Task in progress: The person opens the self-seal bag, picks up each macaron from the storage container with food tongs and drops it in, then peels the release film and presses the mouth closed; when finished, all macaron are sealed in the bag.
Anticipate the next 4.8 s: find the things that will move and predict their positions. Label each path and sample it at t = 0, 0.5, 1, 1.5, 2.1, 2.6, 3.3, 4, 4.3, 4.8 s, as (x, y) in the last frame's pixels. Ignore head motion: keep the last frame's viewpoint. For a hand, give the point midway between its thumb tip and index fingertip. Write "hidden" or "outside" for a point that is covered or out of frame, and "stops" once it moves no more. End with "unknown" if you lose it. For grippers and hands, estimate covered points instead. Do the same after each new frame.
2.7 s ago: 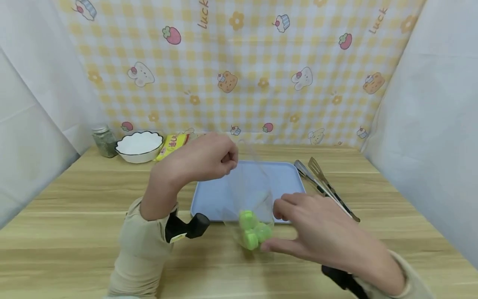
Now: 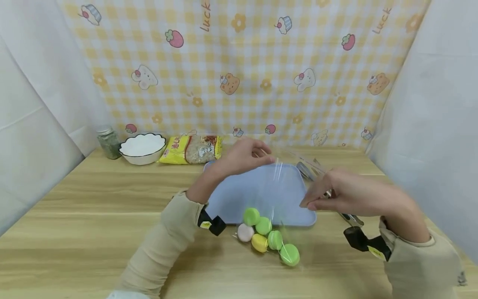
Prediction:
clear self-seal bag of macarons: (275, 209) (278, 207) (280, 203) (284, 201) (279, 204) (280, 203) (274, 205) (279, 203) (283, 201) (283, 200)
thin clear release film strip: hidden hidden hidden hidden hidden hidden hidden hidden (274, 162) (297, 145)
left hand: (271, 159) (255, 164) (245, 171) (255, 165) (261, 165) (259, 167) (257, 174) (260, 174) (256, 172) (248, 166)
right hand: (305, 211) (314, 207) (325, 200) (330, 187) (272, 174) (260, 162) (261, 167) (269, 165) (289, 153) (318, 137)

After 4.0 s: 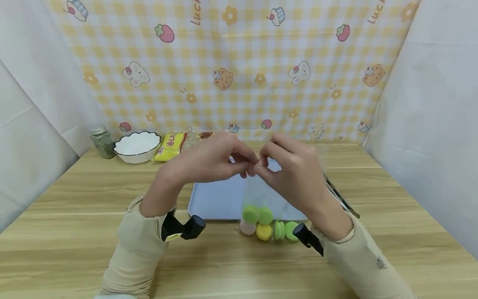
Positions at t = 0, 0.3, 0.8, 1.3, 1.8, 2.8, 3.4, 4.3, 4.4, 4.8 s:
thin clear release film strip: hidden (265, 158) (288, 140) (307, 134) (317, 130) (323, 129) (327, 129) (317, 132) stops
left hand: (251, 170) (247, 169) (239, 163) (235, 160) (233, 158) (232, 158) (236, 156) stops
right hand: (260, 161) (279, 149) (309, 132) (339, 120) (351, 115) (362, 114) (364, 114) (352, 116) (354, 115) (346, 118)

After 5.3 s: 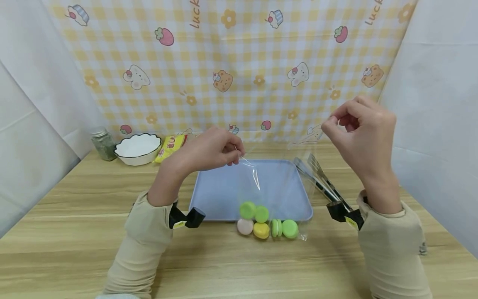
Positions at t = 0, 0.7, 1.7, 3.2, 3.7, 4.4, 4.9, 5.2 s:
thin clear release film strip: (308, 137) (311, 135) (291, 144) (280, 151) (277, 152) (283, 154) (285, 150) (286, 150)
left hand: (238, 157) (237, 157) (242, 159) (246, 162) stops
right hand: (336, 120) (343, 117) (313, 133) (288, 138) (280, 148) (284, 159) (289, 157) (290, 155)

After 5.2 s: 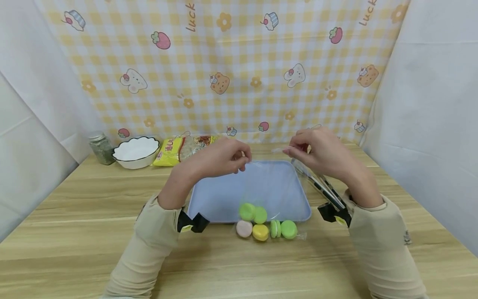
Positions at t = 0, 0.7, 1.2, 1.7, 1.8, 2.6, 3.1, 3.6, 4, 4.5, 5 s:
clear self-seal bag of macarons: (273, 197) (278, 195) (292, 191) (307, 178) (308, 178) (301, 181) (291, 193) (288, 192) (282, 198) (273, 200) (272, 200)
thin clear release film strip: (282, 150) (290, 146) (307, 136) (332, 126) (333, 126) (317, 132) (304, 140) (301, 142) (305, 143) (284, 145) (275, 149)
left hand: (246, 164) (247, 165) (247, 166) (246, 164) (246, 164) (291, 180) (283, 170) (273, 187) (258, 186) (249, 183) (252, 183)
right hand: (286, 155) (292, 152) (302, 138) (326, 124) (327, 124) (309, 129) (298, 139) (297, 143) (301, 144) (302, 138) (278, 161)

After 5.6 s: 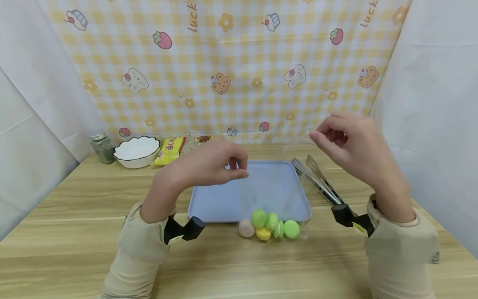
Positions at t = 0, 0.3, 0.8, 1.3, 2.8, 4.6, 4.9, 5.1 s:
clear self-seal bag of macarons: (271, 199) (270, 199) (267, 198) (264, 198) (258, 198) stops
thin clear release film strip: (297, 143) (305, 140) (309, 137) (312, 135) (331, 127) (397, 109) (401, 106) (384, 106)
left hand: (241, 178) (237, 176) (232, 174) (229, 173) (217, 171) stops
right hand: (313, 140) (325, 135) (335, 131) (340, 130) (372, 112) (469, 76) (454, 83) (414, 91)

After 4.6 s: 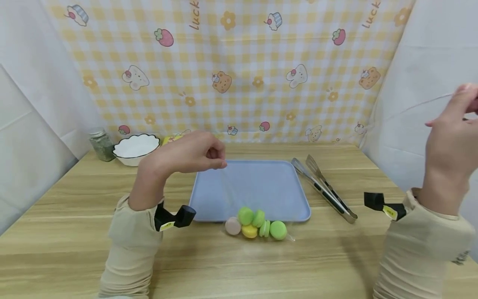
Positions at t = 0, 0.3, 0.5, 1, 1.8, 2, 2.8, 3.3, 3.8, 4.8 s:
thin clear release film strip: (400, 110) (404, 108) (388, 107) (351, 125) (311, 148) (310, 148) (301, 148) (299, 148) (310, 138) hidden
right hand: (473, 78) (458, 84) (417, 92) (375, 112) (338, 127) (337, 127) (330, 127) (324, 124) (346, 105) (284, 159)

